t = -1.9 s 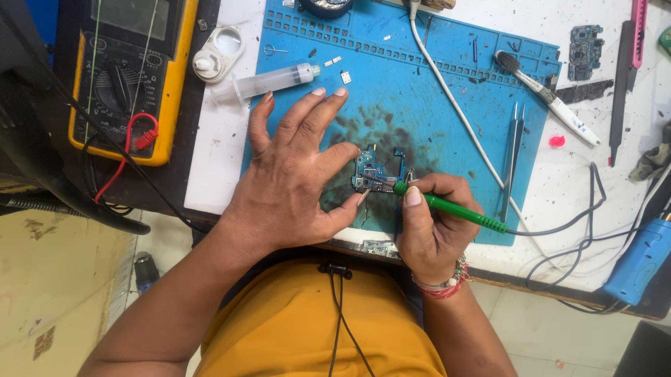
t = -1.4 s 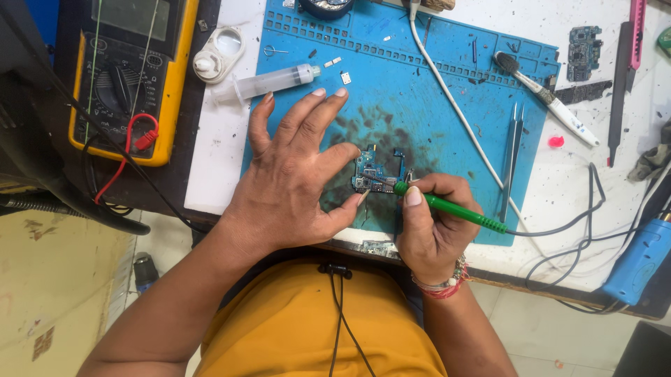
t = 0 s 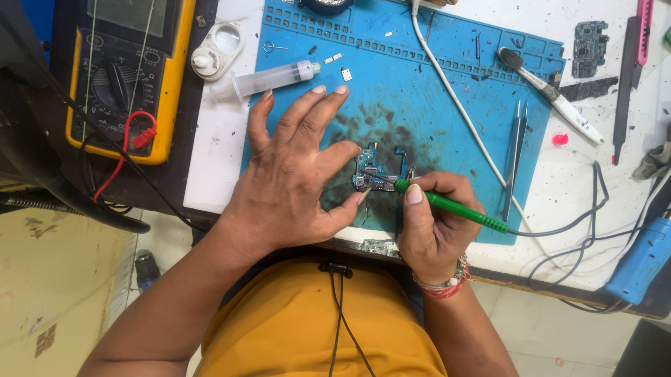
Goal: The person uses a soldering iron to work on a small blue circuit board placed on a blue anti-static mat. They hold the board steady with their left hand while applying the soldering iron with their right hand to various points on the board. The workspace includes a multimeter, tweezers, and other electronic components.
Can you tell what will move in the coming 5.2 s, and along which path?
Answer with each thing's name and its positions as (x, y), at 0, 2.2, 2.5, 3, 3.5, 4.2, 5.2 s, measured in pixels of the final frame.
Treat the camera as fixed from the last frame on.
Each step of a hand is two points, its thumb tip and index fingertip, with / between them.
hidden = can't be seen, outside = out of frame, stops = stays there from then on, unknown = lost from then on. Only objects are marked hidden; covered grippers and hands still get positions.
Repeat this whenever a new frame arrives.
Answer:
green soldering iron: (448, 204) outside (597, 184) (473, 226) (468, 232) (461, 227) (453, 228)
left hand: (360, 200)/(351, 158) (355, 205)/(351, 152) (363, 211)/(356, 151) (375, 205)/(350, 139) (358, 205)/(359, 154) (367, 199)/(370, 169) (368, 197)/(371, 175)
right hand: (416, 188)/(420, 183) outside (543, 137)/(662, 106) (485, 241)/(482, 185) (439, 213)/(450, 201) (432, 207)/(440, 200) (423, 205)/(430, 200)

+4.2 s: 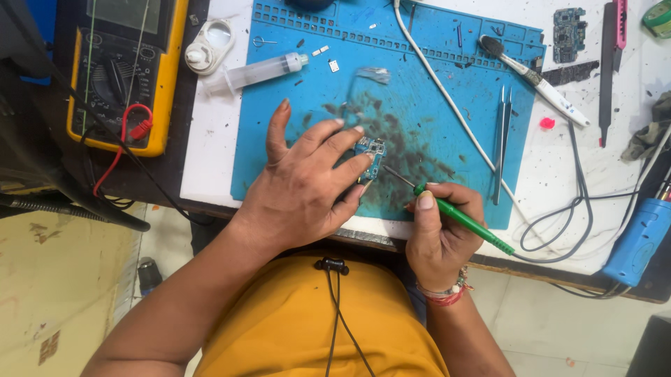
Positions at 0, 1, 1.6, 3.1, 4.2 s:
right hand: (427, 195)/(435, 188) (418, 194)/(425, 188) (417, 194)/(424, 188) (416, 190)/(423, 185) (434, 181)/(440, 175)

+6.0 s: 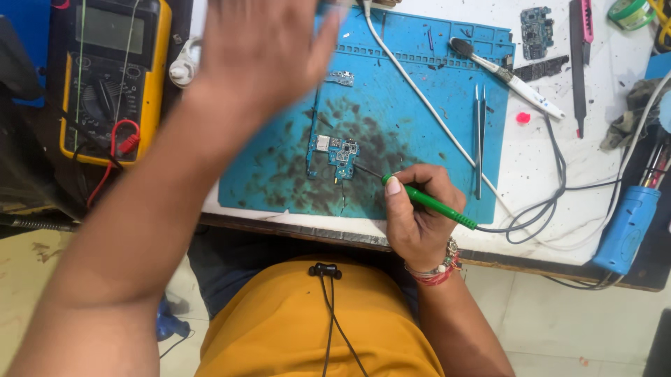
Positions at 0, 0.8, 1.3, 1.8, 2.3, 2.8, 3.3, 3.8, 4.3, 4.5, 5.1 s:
left hand: (318, 50)/(314, 31) (342, 188)/(336, 160) (342, 188)/(336, 158) (342, 186)/(335, 157) (342, 185)/(336, 156) (342, 184)/(337, 155) (341, 184)/(336, 155) (339, 189)/(333, 159) (337, 196)/(338, 173) (335, 198)/(338, 177) (336, 202)/(340, 179)

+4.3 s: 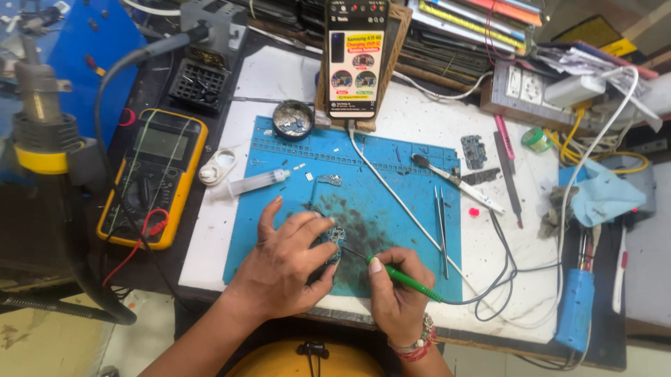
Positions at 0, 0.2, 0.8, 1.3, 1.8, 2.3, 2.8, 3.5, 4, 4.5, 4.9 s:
green soldering iron: (405, 280) (405, 280) (407, 280) (405, 280) (402, 278) (397, 272) stops
small blue circuit board with flex strip: (335, 238) (336, 240) (335, 242) (338, 246) (331, 251) (325, 234) stops
left hand: (332, 271)/(333, 251) (331, 272)/(333, 254) (332, 276)/(335, 256) (334, 279)/(338, 259) (329, 284)/(330, 265) (324, 267)/(326, 248) (329, 262)/(331, 246) stops

